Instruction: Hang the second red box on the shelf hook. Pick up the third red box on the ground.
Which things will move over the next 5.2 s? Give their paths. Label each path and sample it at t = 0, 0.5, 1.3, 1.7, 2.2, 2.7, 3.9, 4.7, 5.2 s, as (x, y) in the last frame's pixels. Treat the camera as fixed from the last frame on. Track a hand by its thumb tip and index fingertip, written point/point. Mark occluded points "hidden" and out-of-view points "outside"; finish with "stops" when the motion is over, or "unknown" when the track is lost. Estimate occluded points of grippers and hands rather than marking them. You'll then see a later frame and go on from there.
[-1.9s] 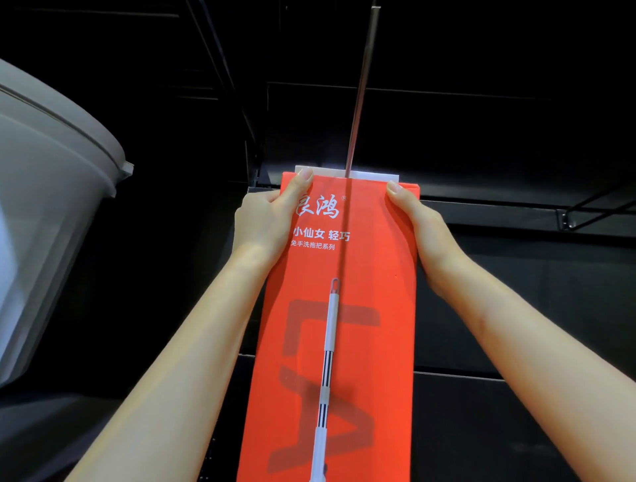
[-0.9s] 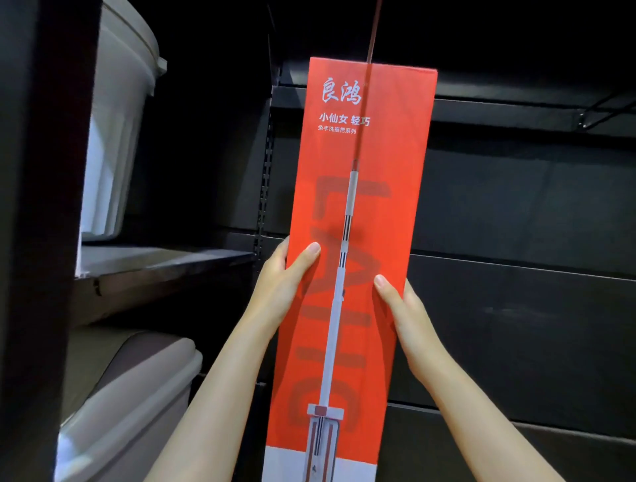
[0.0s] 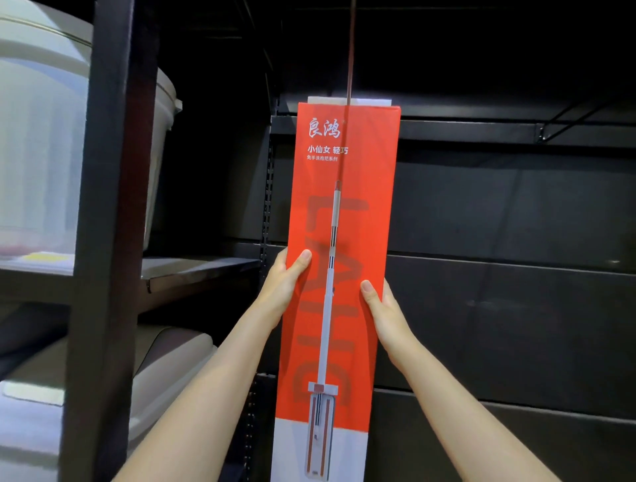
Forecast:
tall red mop box: (333, 288) (334, 336) stops
left hand: (312, 249)/(305, 246) (299, 358)/(264, 316) unknown
right hand: (360, 278)/(364, 266) (377, 397)/(400, 362) unknown

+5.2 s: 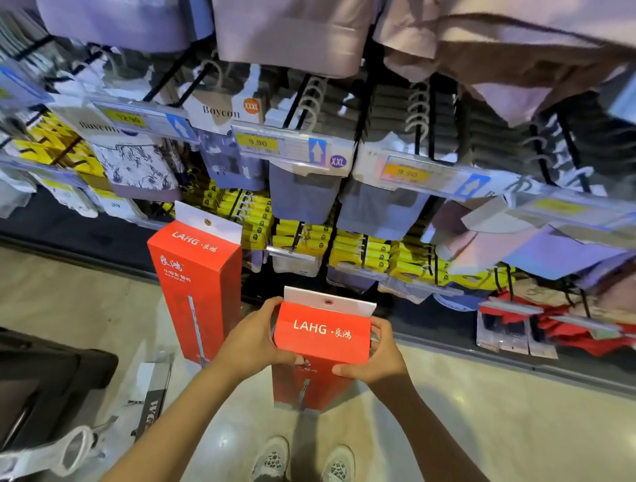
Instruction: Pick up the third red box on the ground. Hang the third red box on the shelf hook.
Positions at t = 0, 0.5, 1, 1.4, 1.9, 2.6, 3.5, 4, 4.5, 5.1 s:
tall red mop box: (318, 358) (344, 421) outside hidden hidden hidden hidden hidden hidden hidden
left hand: (305, 361)/(289, 297) (343, 461)/(346, 365) unknown
right hand: (336, 374)/(360, 324) outside/(426, 439) unknown

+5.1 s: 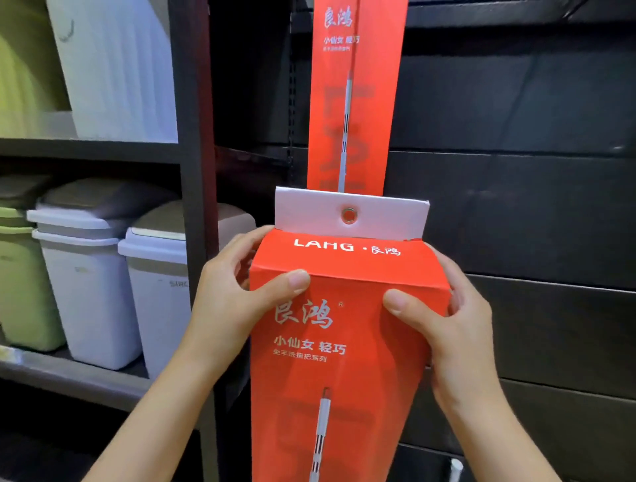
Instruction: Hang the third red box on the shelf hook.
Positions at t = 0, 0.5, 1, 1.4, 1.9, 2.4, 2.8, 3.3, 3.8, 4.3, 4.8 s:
tall red mop box: (338, 383) (319, 214) (329, 123) (336, 93) (343, 76) (352, 55) (352, 12) (347, 11) (347, 24) (352, 32) (354, 47)
left hand: (305, 278)/(299, 229) (289, 145)/(296, 116) outside/(306, 4) outside outside outside outside outside outside outside outside
right hand: (388, 303)/(403, 242) (376, 163)/(393, 125) (388, 15)/(388, 2) outside outside outside outside outside outside outside outside

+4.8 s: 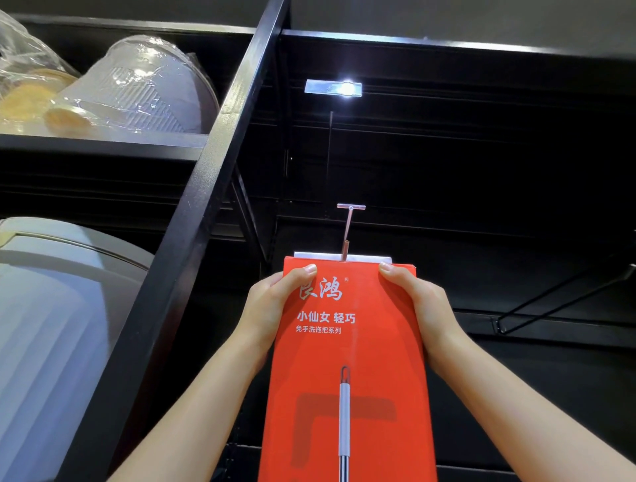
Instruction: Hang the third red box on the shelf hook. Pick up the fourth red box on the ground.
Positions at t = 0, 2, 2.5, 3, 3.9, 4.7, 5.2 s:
tall red mop box: (347, 388) (329, 479) outside outside outside hidden hidden
right hand: (379, 270)/(367, 289) (377, 345)/(357, 340) unknown

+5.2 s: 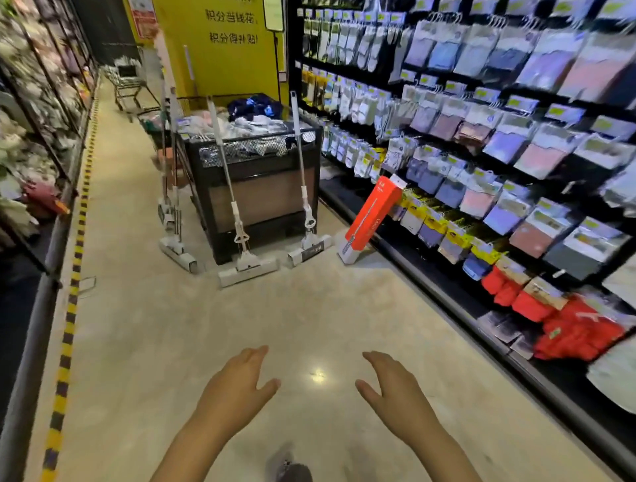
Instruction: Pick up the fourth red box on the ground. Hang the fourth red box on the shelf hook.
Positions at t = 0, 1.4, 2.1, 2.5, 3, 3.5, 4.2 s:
tall red mop box: (371, 219) (371, 219) (371, 219) (375, 219) (371, 223) (371, 221) (391, 224)
left hand: (281, 374)/(268, 338) (333, 154)/(331, 155) (371, 161)/(372, 161) (383, 176)/(386, 174) (375, 182)/(384, 176) (374, 173)/(385, 169) (390, 156)/(414, 154)
right hand: (356, 375)/(362, 347) (378, 172)/(384, 172) (383, 176)/(391, 180) (386, 183)/(401, 188) (379, 185)/(391, 188) (377, 183)/(388, 181) (384, 169)/(406, 167)

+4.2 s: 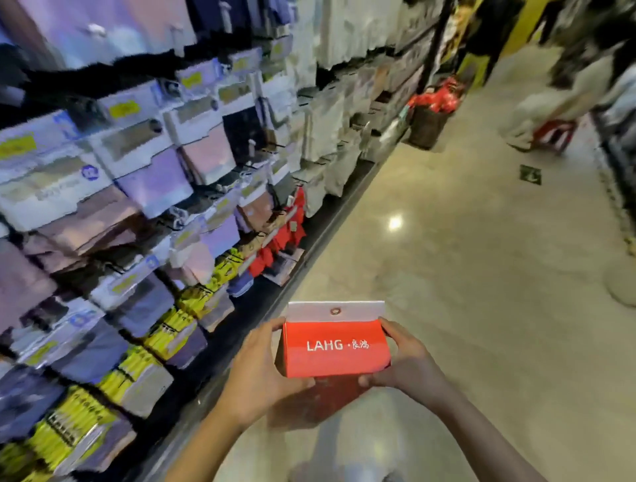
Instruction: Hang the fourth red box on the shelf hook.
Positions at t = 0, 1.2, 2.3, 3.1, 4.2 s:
tall red mop box: (328, 373) outside outside outside outside
left hand: (316, 386)/(294, 320) outside outside outside outside
right hand: (362, 385)/(362, 324) outside outside outside outside

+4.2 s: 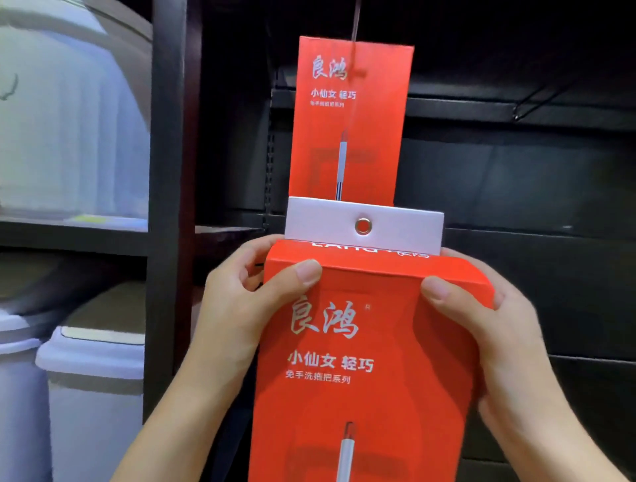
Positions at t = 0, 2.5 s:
tall red mop box: (363, 388) (366, 46)
left hand: (311, 276)/(308, 242) outside
right hand: (432, 299)/(419, 250) outside

